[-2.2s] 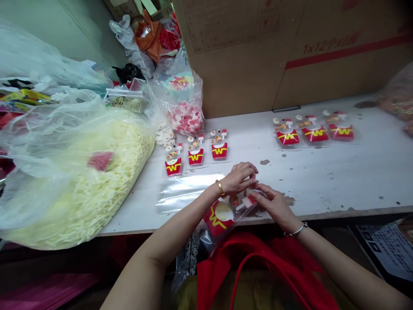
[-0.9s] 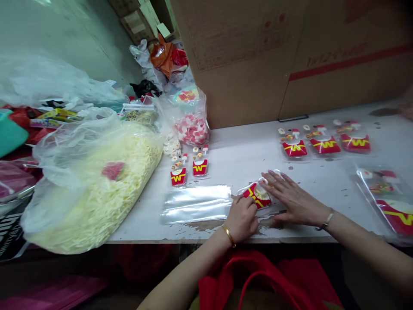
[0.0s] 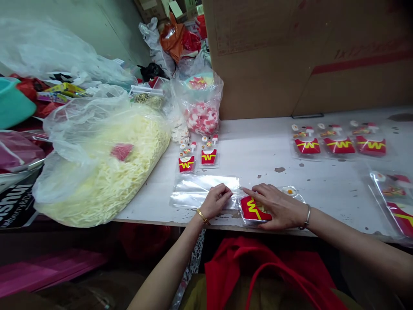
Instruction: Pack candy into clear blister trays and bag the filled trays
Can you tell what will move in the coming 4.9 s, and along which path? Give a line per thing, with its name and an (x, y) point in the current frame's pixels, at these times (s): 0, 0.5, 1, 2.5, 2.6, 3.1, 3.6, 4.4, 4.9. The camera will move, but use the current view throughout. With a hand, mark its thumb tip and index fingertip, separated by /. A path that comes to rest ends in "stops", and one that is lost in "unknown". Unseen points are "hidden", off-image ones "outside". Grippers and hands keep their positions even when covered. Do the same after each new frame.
fries-shaped candy blister tray: (265, 206) (268, 210) (271, 204) (265, 208) (281, 202) (386, 198) outside hidden hidden
fries-shaped candy blister tray: (306, 141) (306, 141) (306, 141) (306, 141) (306, 141) (306, 141) (301, 140) (274, 192) (265, 201)
clear plastic sleeve bag: (205, 192) (217, 184) (221, 183) (249, 214) (264, 207) (360, 204) outside hidden hidden
left hand: (232, 193)/(230, 198) (249, 208)/(253, 192) (244, 209)/(242, 214) (285, 176)/(280, 178) (284, 159)/(278, 162) (315, 156)/(314, 150) (312, 162)/(310, 158) (228, 188)/(225, 190) (231, 196)/(227, 194)
right hand: (260, 226)/(243, 190) (262, 227)/(250, 194) (256, 215)/(255, 186) (283, 186)/(282, 187) (292, 174)/(304, 167) unknown

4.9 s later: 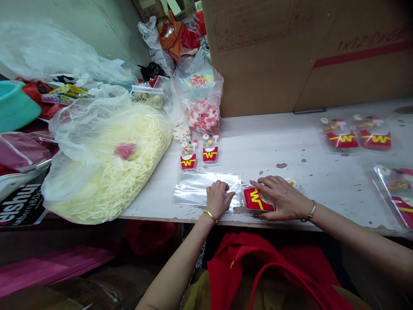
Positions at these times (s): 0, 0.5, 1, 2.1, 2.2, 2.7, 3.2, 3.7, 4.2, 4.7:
fries-shaped candy blister tray: (267, 196) (267, 200) (263, 206) (258, 203) (257, 203) (250, 210) (248, 207) (255, 200) (259, 199) (247, 215)
clear plastic sleeve bag: (206, 190) (207, 190) (208, 191) (209, 187) (209, 184) (209, 189) (208, 196) (222, 197) (243, 200) (244, 220)
left hand: (233, 192)/(229, 190) (228, 189)/(228, 191) (235, 192)/(231, 195) (234, 191)/(230, 192) (237, 199)/(234, 189) (235, 205)/(237, 197) (231, 214)/(229, 219) (243, 207)/(246, 194) (246, 201)/(245, 199) (275, 179)/(270, 180)
right hand: (263, 215)/(251, 184) (263, 218)/(249, 186) (260, 226)/(243, 188) (254, 223)/(239, 189) (252, 223)/(238, 191) (247, 225)/(238, 196) (243, 215)/(240, 190) (257, 215)/(261, 180) (289, 198)/(287, 191) (270, 188)/(269, 189)

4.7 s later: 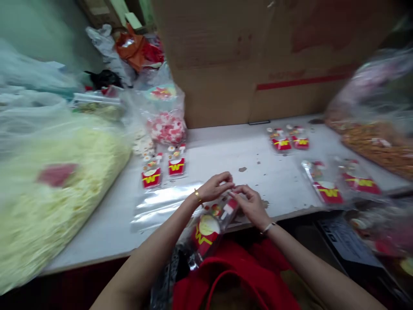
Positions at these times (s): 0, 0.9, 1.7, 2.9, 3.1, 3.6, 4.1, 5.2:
fries-shaped candy blister tray: (212, 225) (327, 179) (318, 179) stops
fries-shaped candy blister tray: (279, 139) (279, 139) (254, 186) (225, 208) (224, 209) (225, 212) (224, 209) (225, 203)
clear plastic sleeve bag: (208, 231) (327, 180) (320, 181) stops
clear plastic sleeve bag: hidden hidden hidden (175, 199) (177, 197) (180, 196) (182, 189) (194, 204)
left hand: (235, 185)/(232, 186) (276, 155)/(277, 149) (243, 201)/(246, 203) (203, 204)/(203, 206) (207, 214)/(205, 198) (207, 222)/(209, 195) (195, 217)/(193, 225) (212, 209)/(217, 200)
right hand: (232, 193)/(232, 194) (333, 158)/(326, 162) (259, 202)/(244, 173) (228, 229)/(209, 196) (225, 232)/(208, 199) (222, 232)/(209, 199) (220, 230)/(211, 196) (223, 206)/(223, 186)

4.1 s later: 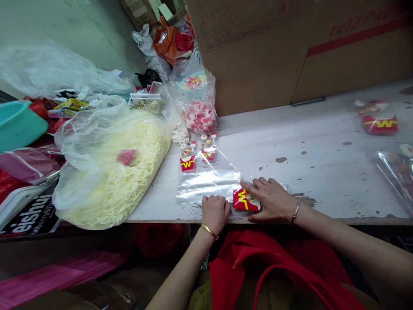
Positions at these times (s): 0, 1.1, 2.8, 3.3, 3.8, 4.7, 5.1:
fries-shaped candy blister tray: (256, 198) (257, 191) outside hidden hidden hidden hidden
fries-shaped candy blister tray: (378, 120) (378, 120) (383, 104) (315, 136) (268, 181) (261, 196) (260, 199)
clear plastic sleeve bag: (214, 174) (224, 189) outside hidden hidden hidden hidden
left hand: (225, 201)/(224, 208) (243, 196)/(248, 187) (372, 126)/(392, 122) (306, 150)/(307, 153) (231, 182)/(227, 180) (237, 190)/(236, 192) (237, 196)/(241, 183)
right hand: (251, 218)/(242, 183) (255, 195)/(255, 175) outside outside (273, 203)/(252, 170) (259, 221)/(242, 182) (253, 221)/(244, 185)

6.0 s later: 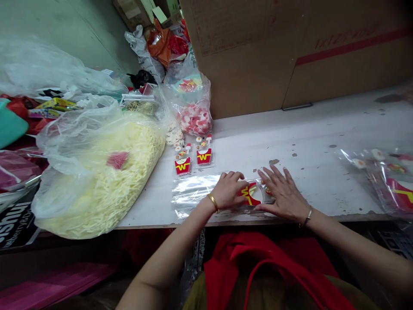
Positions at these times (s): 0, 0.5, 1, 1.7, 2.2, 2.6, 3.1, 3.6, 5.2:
fries-shaped candy blister tray: (257, 192) (256, 193) (263, 201) (338, 170) (331, 174) stops
fries-shaped candy blister tray: (204, 152) (204, 152) (204, 152) (202, 149) (267, 180) (269, 181) (262, 200) (257, 202) (233, 207)
clear plastic sleeve bag: (218, 194) (239, 198) (259, 204) (337, 172) (332, 176) stops
clear plastic sleeve bag: hidden hidden hidden hidden hidden (202, 189) (204, 190) (208, 181) (224, 213)
left hand: (249, 202)/(250, 191) (249, 192)/(248, 193) (273, 162)/(267, 167) (216, 158)/(211, 157) (265, 199)/(267, 191) (221, 185)/(219, 186) (227, 189)/(227, 194) (237, 201)/(239, 189) (262, 186)/(260, 187)
right hand: (257, 207)/(258, 173) (289, 190)/(280, 183) (275, 172)/(280, 170) (308, 180)/(312, 163) (267, 196)/(261, 166) (258, 197)/(254, 168) (258, 221)/(241, 184) (250, 220)/(240, 190) (260, 198)/(259, 187)

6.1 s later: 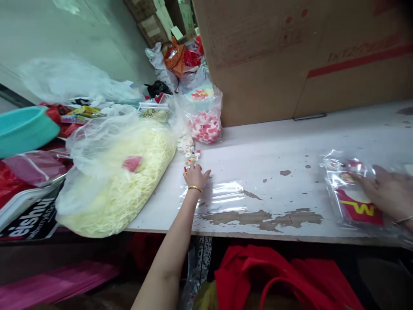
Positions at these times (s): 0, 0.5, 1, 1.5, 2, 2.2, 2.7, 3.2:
fries-shaped candy blister tray: (192, 164) (230, 158) (267, 189) (266, 206) (259, 207) (258, 206) (256, 201) (255, 198)
clear plastic sleeve bag: (213, 197) (213, 197) (213, 197) (213, 193) (217, 185) (228, 181) (215, 196) (231, 199)
left hand: (208, 170)/(203, 169) (229, 173)/(232, 169) (238, 192)/(233, 191) (232, 194)/(232, 198) (243, 206)/(244, 192) (233, 200)/(234, 195) (246, 214)/(244, 219) (240, 204)/(242, 195)
right hand: (354, 175)/(370, 172) (278, 185)/(278, 166) (264, 206)/(263, 176) (268, 226)/(255, 191) (259, 231)/(244, 192) (256, 227)/(246, 191) (248, 213)/(245, 184) (271, 206)/(289, 185)

